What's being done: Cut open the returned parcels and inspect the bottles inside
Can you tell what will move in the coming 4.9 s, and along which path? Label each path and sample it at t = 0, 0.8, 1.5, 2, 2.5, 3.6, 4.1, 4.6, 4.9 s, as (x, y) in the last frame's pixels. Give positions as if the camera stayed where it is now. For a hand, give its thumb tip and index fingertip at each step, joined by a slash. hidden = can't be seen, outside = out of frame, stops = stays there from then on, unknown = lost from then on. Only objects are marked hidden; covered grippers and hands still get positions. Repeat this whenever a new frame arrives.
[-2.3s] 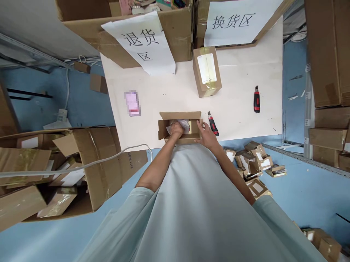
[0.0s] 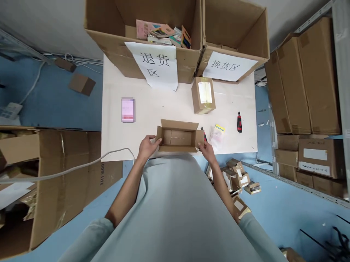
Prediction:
open small cardboard box: (178, 137) (148, 119) (154, 116) stops
translucent white wrapping bag: (217, 138) (217, 138) (216, 136) (215, 139) (211, 134) (153, 118) (156, 116) stops
yellow and pink booklet: (218, 134) (218, 134) (217, 133) (217, 135) (215, 131) (198, 133) (200, 135) (204, 135) (211, 129)
left hand: (159, 138)/(155, 138) (134, 126)/(132, 120) (201, 136)/(204, 133) (212, 142)/(216, 129) (212, 132)/(209, 125) (147, 124)/(149, 114) (173, 129)/(176, 112) (196, 140)/(200, 134) (195, 133)/(195, 127)

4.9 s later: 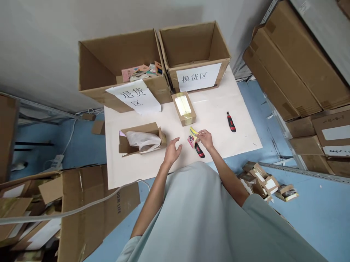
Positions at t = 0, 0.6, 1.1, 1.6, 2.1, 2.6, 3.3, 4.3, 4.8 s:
yellow and pink booklet: (193, 137) (189, 118) (188, 118) (189, 118) (187, 116) (190, 127) (187, 123) (178, 128) (166, 121)
left hand: (181, 144)/(181, 139) (184, 127)/(183, 130) (194, 132)/(193, 125) (181, 128)/(182, 128) (190, 131)/(194, 128) (181, 126)/(178, 120) (176, 128)/(179, 129) (172, 132)/(171, 129) (156, 122)/(164, 131)
right hand: (194, 132)/(199, 134) (200, 107)/(202, 104) (189, 118)/(187, 118) (197, 116)/(192, 111) (186, 120)/(185, 121) (194, 125)/(190, 124) (192, 123)/(192, 124) (190, 126)/(189, 125) (182, 117)/(183, 124)

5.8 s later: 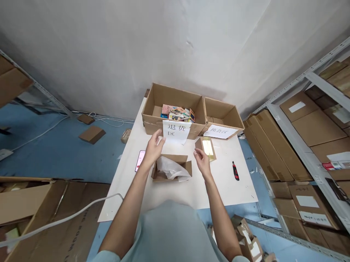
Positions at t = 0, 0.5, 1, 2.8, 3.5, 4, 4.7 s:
open small cardboard box: (172, 167) (173, 168) (208, 182) hidden hidden hidden hidden
taped cardboard parcel with white label: (206, 149) (206, 149) (206, 149) (206, 149) (206, 149) (209, 148) (211, 158)
left hand: (166, 137)/(162, 129) (163, 170)/(162, 166) (196, 178)/(193, 173) (222, 187)/(220, 185) (205, 160)/(199, 156) (219, 165)/(209, 158) (207, 164)/(199, 155)
right hand: (194, 151)/(193, 149) (189, 166)/(188, 168) (223, 193)/(220, 190) (242, 205)/(236, 203) (218, 162)/(216, 160) (213, 156)/(213, 152) (219, 164)/(216, 162)

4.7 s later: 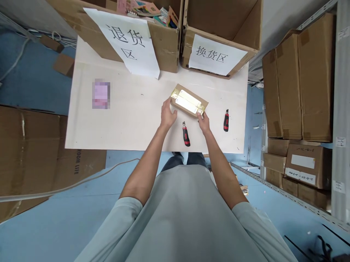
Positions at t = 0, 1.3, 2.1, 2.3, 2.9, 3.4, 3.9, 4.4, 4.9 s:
taped cardboard parcel with white label: (189, 101) (182, 106) (171, 117) (165, 123) (160, 126) (155, 126) (156, 131) (164, 130) (163, 130)
left hand: (180, 109)/(172, 96) (170, 114)/(165, 107) (155, 115)/(150, 112) (146, 116)/(145, 114) (140, 139)/(143, 131) (134, 129)/(135, 125) (134, 130)/(133, 128) (150, 139)/(150, 135) (148, 138)/(147, 131)
right hand: (197, 111)/(198, 108) (195, 111)/(193, 110) (189, 114)/(185, 112) (179, 120)/(176, 123) (173, 139)/(174, 134) (172, 134)/(173, 132) (172, 130)/(175, 130) (184, 132)/(186, 134) (179, 133)/(181, 134)

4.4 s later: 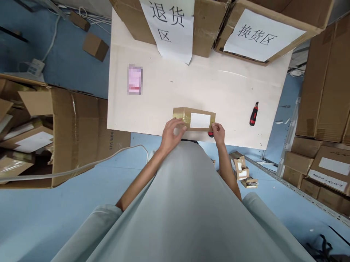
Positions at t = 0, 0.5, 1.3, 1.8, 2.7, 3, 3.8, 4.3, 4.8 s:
taped cardboard parcel with white label: (195, 119) (192, 119) (177, 120) (187, 115) (179, 111) stops
red and black utility knife: (211, 134) (211, 134) (211, 134) (211, 134) (207, 122) (190, 111) (160, 110) (156, 106) (191, 113)
left hand: (185, 127)/(184, 123) (181, 126)/(179, 119) (155, 118)/(156, 117) (170, 115)/(167, 114) (164, 112)/(167, 107) (165, 113)/(168, 108) (167, 114)/(169, 107) (167, 114)/(168, 106) (164, 112)/(167, 107)
right hand: (212, 123)/(212, 124) (208, 123)/(208, 124) (182, 129)/(180, 123) (205, 121)/(202, 122) (208, 122)/(210, 121) (195, 112)/(198, 115) (168, 113)/(177, 113) (169, 109)/(173, 111) (195, 115)/(199, 118)

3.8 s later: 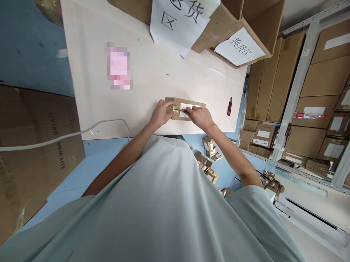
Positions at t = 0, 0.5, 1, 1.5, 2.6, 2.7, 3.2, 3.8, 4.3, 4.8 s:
taped cardboard parcel with white label: (185, 110) (185, 109) (186, 109) (185, 108) (179, 109) (177, 108) (184, 109) stops
red and black utility knife: (189, 111) (188, 108) (208, 112) (216, 112) (209, 115) (210, 114) (209, 113) (188, 118) (185, 113) (184, 120)
left hand: (175, 113)/(176, 105) (174, 112)/(175, 104) (172, 111)/(173, 104) (174, 109)/(171, 104) (160, 105)/(154, 103) (157, 106)/(152, 102) (166, 111)/(165, 108) (180, 102)/(177, 99) stops
right hand: (185, 112)/(188, 111) (187, 108)/(185, 110) (204, 112)/(203, 114) (207, 113)/(204, 113) (201, 113)/(195, 115) (201, 113)/(195, 116) (204, 112)/(200, 111) (182, 120)/(181, 112) (181, 116)/(179, 114) (181, 124)/(180, 121)

